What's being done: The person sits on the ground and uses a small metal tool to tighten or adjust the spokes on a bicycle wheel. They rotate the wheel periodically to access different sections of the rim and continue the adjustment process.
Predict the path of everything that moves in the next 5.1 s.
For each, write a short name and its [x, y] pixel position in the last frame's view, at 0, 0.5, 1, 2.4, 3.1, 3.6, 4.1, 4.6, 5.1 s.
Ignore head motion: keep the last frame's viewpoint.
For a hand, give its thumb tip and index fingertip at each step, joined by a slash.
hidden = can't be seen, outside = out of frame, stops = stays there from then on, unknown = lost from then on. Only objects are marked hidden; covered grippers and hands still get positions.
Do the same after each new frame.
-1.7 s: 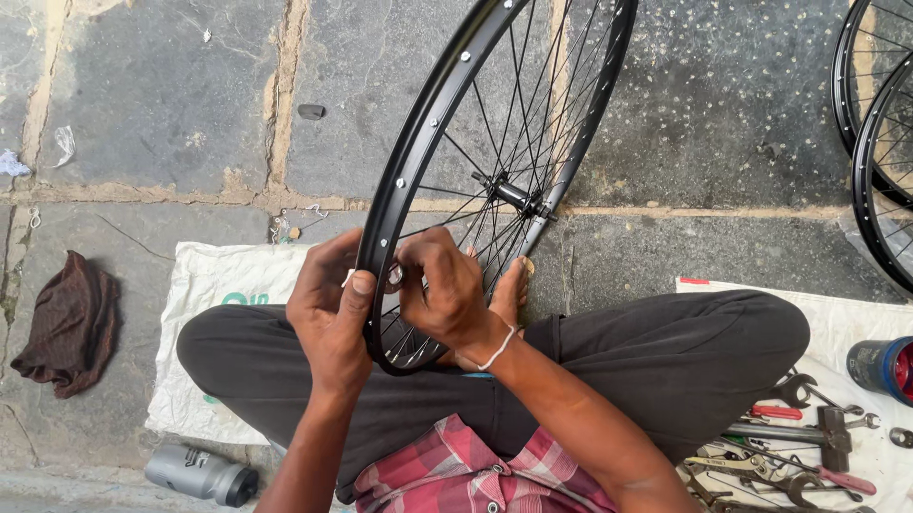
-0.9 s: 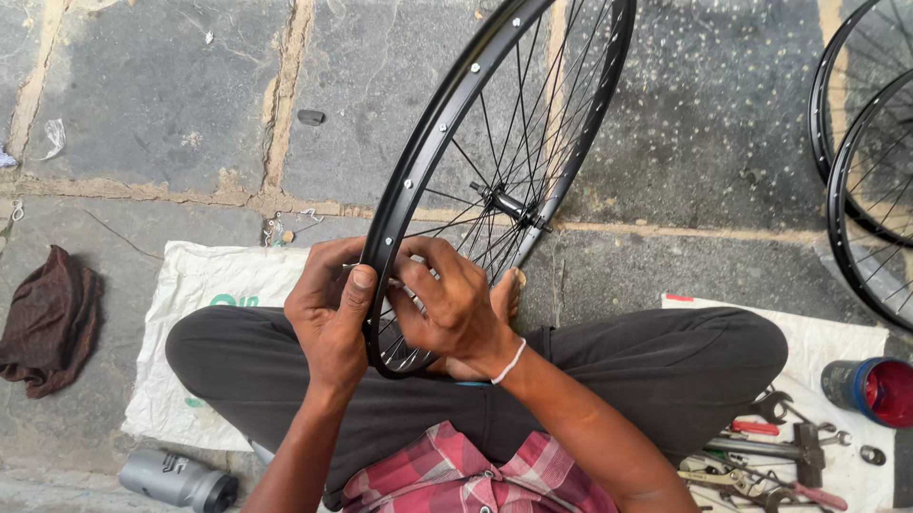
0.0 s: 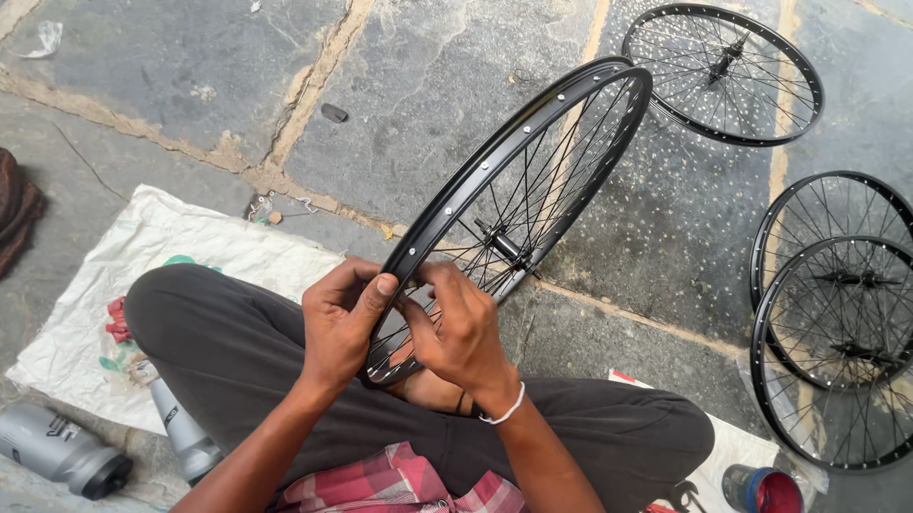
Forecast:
black spoked bicycle wheel: [506, 221] [506, 220] [505, 218] [508, 212] [512, 210] [515, 207] [508, 201] [517, 212] [516, 216]
small round metal spoke wrench: [409, 289] [419, 294] [418, 299] hidden hidden [469, 284] [468, 277] [467, 271] [418, 299]
left hand: [391, 281]/[394, 280] [399, 282]/[405, 284] [399, 285]/[408, 277] [437, 332]/[404, 281] [441, 335]/[438, 280] [443, 315]/[416, 266] [432, 321]/[420, 269] [410, 270]/[390, 304] [397, 289]/[399, 298]
right hand: [407, 300]/[414, 272] [418, 313]/[427, 276] [403, 313]/[422, 278] [409, 300]/[422, 271] [421, 316]/[446, 298] [422, 297]/[445, 284] [429, 293]/[431, 251] [456, 288]/[470, 266] [401, 320]/[420, 271]

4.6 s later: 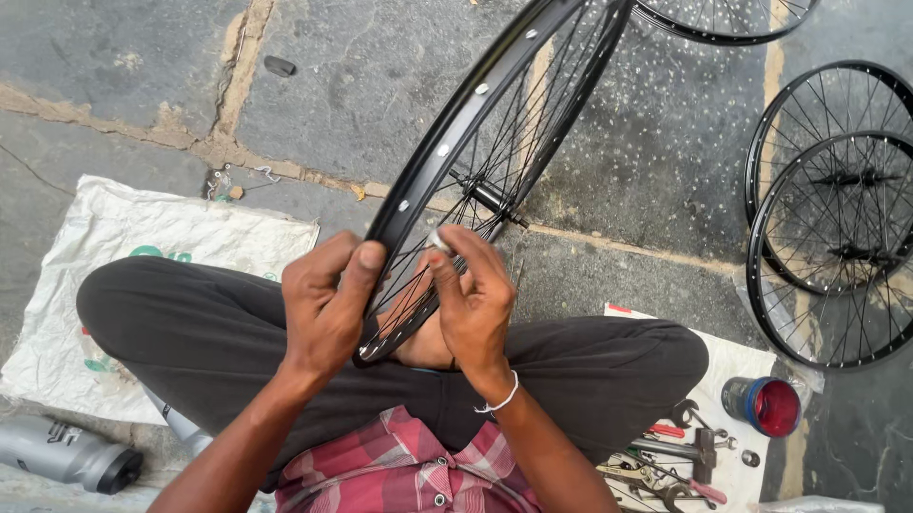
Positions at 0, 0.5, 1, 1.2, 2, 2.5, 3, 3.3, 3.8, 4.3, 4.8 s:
black spoked bicycle wheel: [488, 174] [488, 178] [492, 178] [493, 179] [486, 179] [491, 179] [488, 183] [486, 194] [485, 194] [495, 193] [500, 196]
small round metal spoke wrench: [439, 242] [388, 278] [399, 274] [403, 258] [394, 272] [392, 264] [387, 270] [403, 253] [376, 249] [397, 246] [399, 247]
left hand: [375, 247]/[359, 285] [364, 270]/[369, 277] [372, 255]/[378, 247] [377, 264]/[393, 249] [370, 259]/[371, 256] [363, 256]/[362, 248] [361, 257]/[360, 254] [338, 212]/[370, 233] [349, 236]/[345, 236] [370, 233]/[369, 227] [378, 222]/[379, 213]
right hand: [430, 261]/[442, 237] [372, 302]/[388, 247] [392, 268]/[408, 248] [387, 285]/[408, 272] [382, 294]/[375, 248] [383, 266]/[390, 245] [392, 266]/[391, 247] [397, 276]/[409, 254] [384, 273]/[376, 211] [380, 252]/[409, 242] [383, 264]/[403, 241]

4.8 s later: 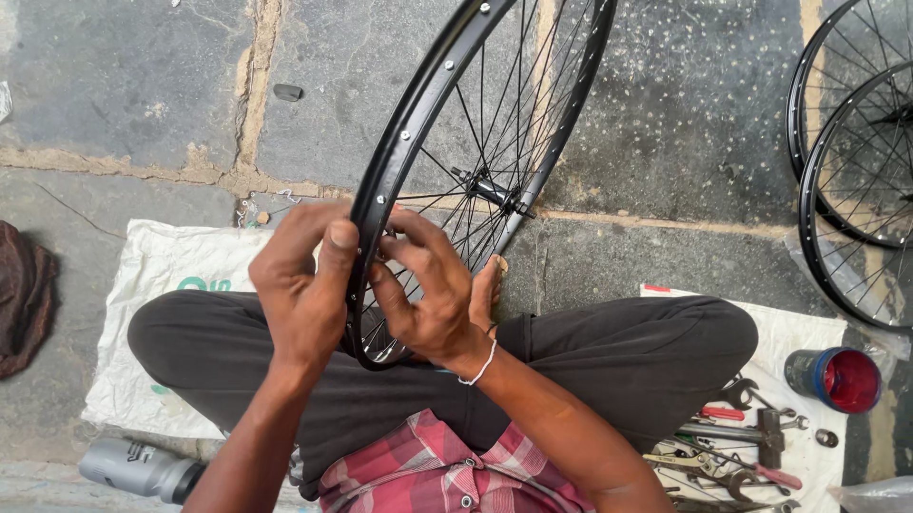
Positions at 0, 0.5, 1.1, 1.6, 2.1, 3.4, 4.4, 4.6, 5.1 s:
black spoked bicycle wheel: [479, 174] [470, 170] [478, 153] [459, 145] [482, 155] [473, 151] [491, 143] [479, 142] [477, 140]
small round metal spoke wrench: [387, 242] [386, 254] [403, 261] hidden hidden hidden [422, 242] hidden hidden
left hand: [348, 223]/[358, 211] [337, 252]/[345, 261] [374, 260]/[392, 235] [430, 284]/[399, 227] [456, 295]/[428, 233] [419, 296]/[388, 262] [448, 288]/[399, 242] [443, 300]/[418, 232] [445, 292]/[414, 246]
right hand: [374, 261]/[388, 236] [398, 275]/[394, 221] [397, 285]/[406, 251] [399, 279]/[424, 245] [456, 252]/[473, 213] [403, 281]/[385, 231] [417, 262]/[446, 247] [421, 277]/[436, 257] [428, 263]/[447, 227]

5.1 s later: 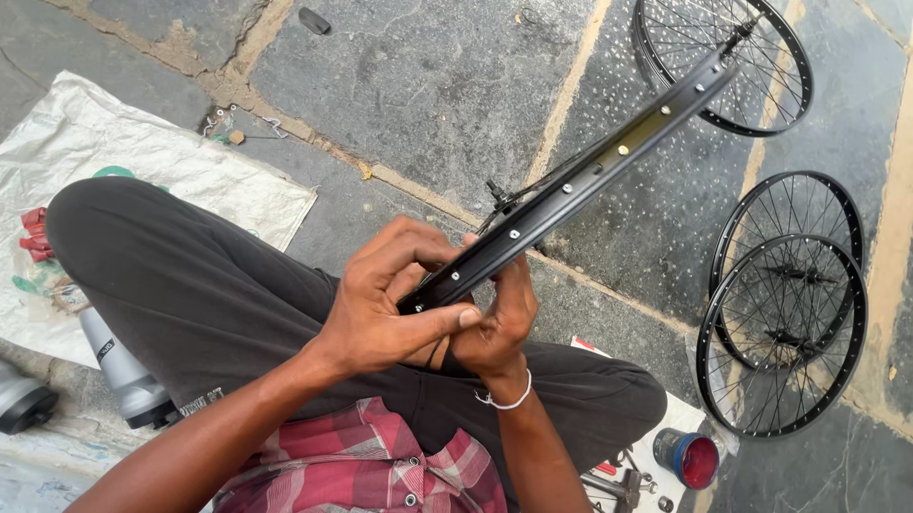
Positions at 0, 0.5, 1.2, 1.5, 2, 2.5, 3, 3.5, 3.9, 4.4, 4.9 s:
black spoked bicycle wheel: [556, 197] [545, 201] [529, 224] [530, 229] [538, 210] [571, 205] [567, 202] [558, 198] [549, 204] [504, 204] [506, 219]
small round metal spoke wrench: hidden hidden [432, 297] [431, 295] [454, 276] hidden hidden hidden hidden [450, 274] [466, 292]
left hand: [469, 313]/[458, 261] [458, 311]/[453, 241] [421, 322]/[408, 285] [422, 326]/[406, 287] [443, 318]/[452, 270] [477, 331]/[482, 279] [475, 316]/[468, 263] [471, 306]/[457, 258] [444, 329]/[411, 301] [440, 390]/[442, 382] [479, 425]/[486, 409]
right hand: [459, 280]/[485, 254] [439, 295]/[460, 268] [427, 321]/[429, 275] [425, 315]/[433, 275] [434, 298]/[463, 282] [478, 291]/[491, 281] [455, 299]/[487, 284] [451, 285]/[485, 279] [454, 315]/[456, 257] [431, 293]/[436, 270] [442, 304]/[442, 282]

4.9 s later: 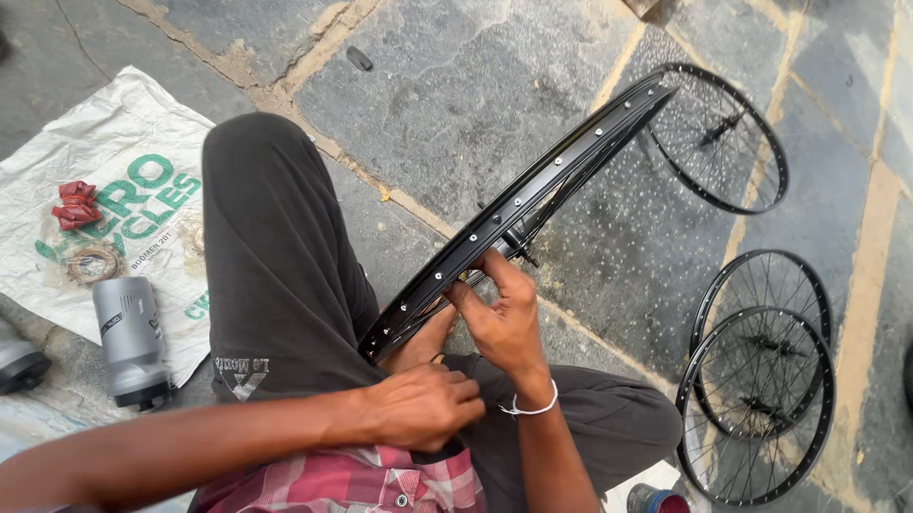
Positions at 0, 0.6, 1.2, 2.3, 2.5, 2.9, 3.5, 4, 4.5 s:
black spoked bicycle wheel: [516, 217] [539, 198] [548, 187] [565, 195] [562, 193] [564, 194] [561, 199] [559, 197] [580, 190]
small round metal spoke wrench: [472, 275] [468, 277] [516, 235] [501, 242] [498, 243] [502, 244] [505, 252] [507, 259] [527, 238]
left hand: [450, 425]/[459, 410] [466, 289]/[439, 259] [507, 257]/[498, 210] [500, 260]/[481, 206] [499, 263]/[476, 207] [500, 272]/[491, 211] [501, 270]/[511, 215] [499, 264]/[478, 216] [513, 256]/[504, 216]
right hand: [449, 283]/[452, 264] [463, 287]/[473, 250] [513, 257]/[527, 234] [483, 241]/[492, 195] [494, 238]/[500, 220] [490, 239]/[504, 221] [473, 247]/[506, 238] [488, 233]/[512, 223] [515, 251]/[539, 235]

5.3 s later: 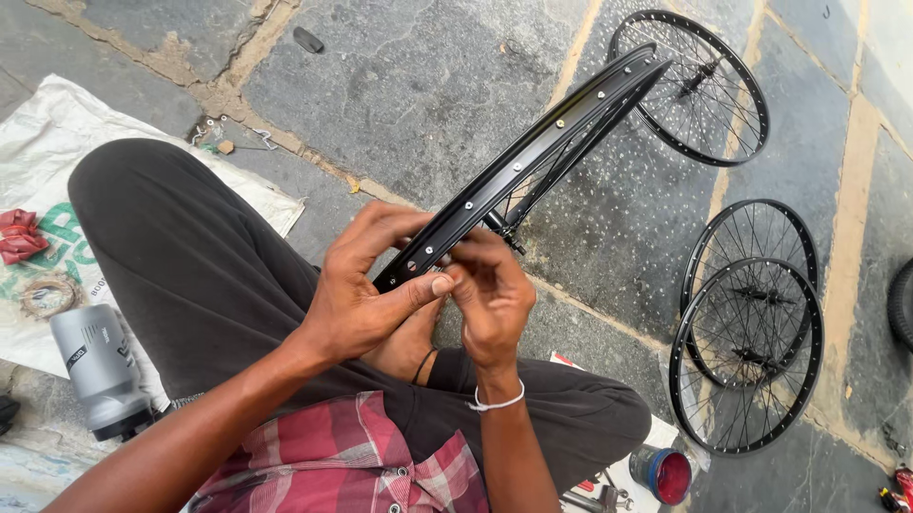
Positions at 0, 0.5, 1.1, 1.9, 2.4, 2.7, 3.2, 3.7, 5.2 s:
black spoked bicycle wheel: [516, 178] [536, 181] [533, 186] [524, 188] [528, 189] [529, 190] [525, 186] [534, 190] [515, 185]
small round metal spoke wrench: [445, 262] [476, 274] [469, 271] [461, 268] [465, 265] [472, 268] [463, 268] hidden [457, 267]
left hand: [449, 287]/[436, 220] [462, 298]/[463, 232] [467, 298]/[473, 245] [450, 292]/[434, 242] [450, 293]/[436, 244] [452, 295]/[445, 233] [455, 289]/[445, 240] [460, 297]/[456, 226] [445, 294]/[426, 247]
right hand: [456, 260]/[457, 244] [441, 262]/[482, 250] [433, 276]/[462, 261] [455, 273]/[446, 223] [448, 272]/[445, 225] [441, 259]/[463, 235] [452, 268]/[471, 233] [450, 282]/[470, 255] [454, 273]/[442, 246]

